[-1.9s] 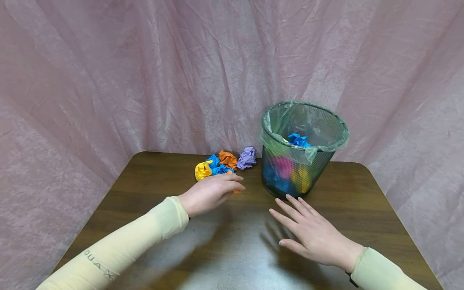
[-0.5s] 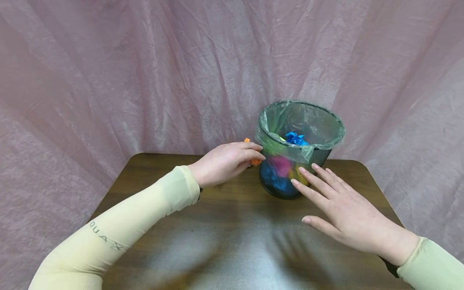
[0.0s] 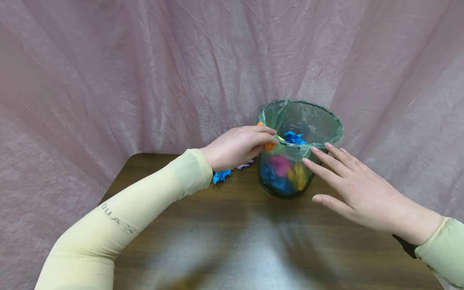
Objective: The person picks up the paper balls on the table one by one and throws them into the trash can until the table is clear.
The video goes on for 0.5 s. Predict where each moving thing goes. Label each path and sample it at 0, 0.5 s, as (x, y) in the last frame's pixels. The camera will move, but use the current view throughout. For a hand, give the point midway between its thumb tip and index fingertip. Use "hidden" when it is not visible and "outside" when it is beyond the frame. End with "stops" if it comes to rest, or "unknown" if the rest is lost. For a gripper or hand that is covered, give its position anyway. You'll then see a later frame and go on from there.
orange paper ball: (267, 139) (276, 125)
left hand: (270, 147) (280, 133)
right hand: (306, 180) (312, 165)

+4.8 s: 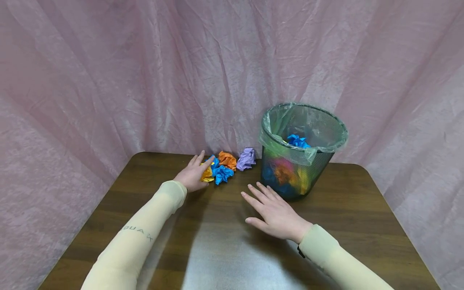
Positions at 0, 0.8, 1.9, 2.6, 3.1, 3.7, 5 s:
yellow paper ball: (207, 174) (207, 177) (202, 194) (210, 204) (213, 209) (211, 202) (226, 161)
left hand: (209, 171) (210, 180) (201, 198) (210, 209) (211, 209) (210, 203) (224, 162)

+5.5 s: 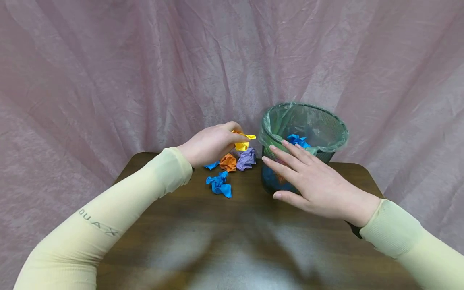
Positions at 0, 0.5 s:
yellow paper ball: (242, 141) (253, 132)
left hand: (240, 146) (251, 137)
right hand: (267, 177) (291, 168)

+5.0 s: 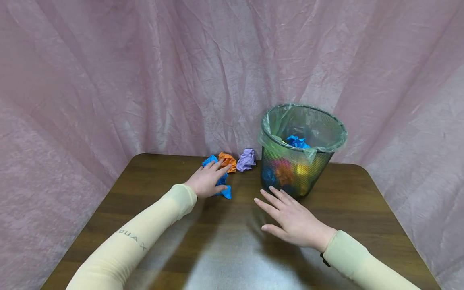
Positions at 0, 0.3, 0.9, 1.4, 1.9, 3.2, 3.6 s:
blue paper ball: (223, 187) (223, 187) (225, 191) (224, 193) (223, 194) (226, 169) (237, 150)
left hand: (227, 176) (226, 181) (227, 185) (224, 190) (223, 190) (224, 168) (237, 147)

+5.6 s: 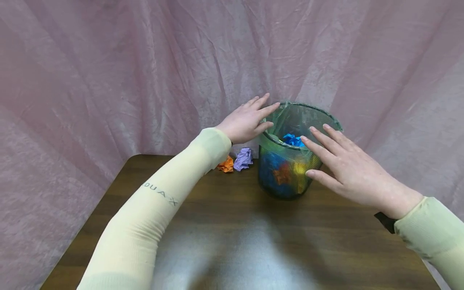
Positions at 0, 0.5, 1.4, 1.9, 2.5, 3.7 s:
blue paper ball: hidden (211, 163) (211, 163) (211, 163) (210, 163) (211, 197)
left hand: (275, 114) (249, 127) (217, 156) (212, 163) (212, 166) (209, 196)
right hand: (302, 157) (274, 180) (250, 200) (248, 204) (248, 204) (248, 209)

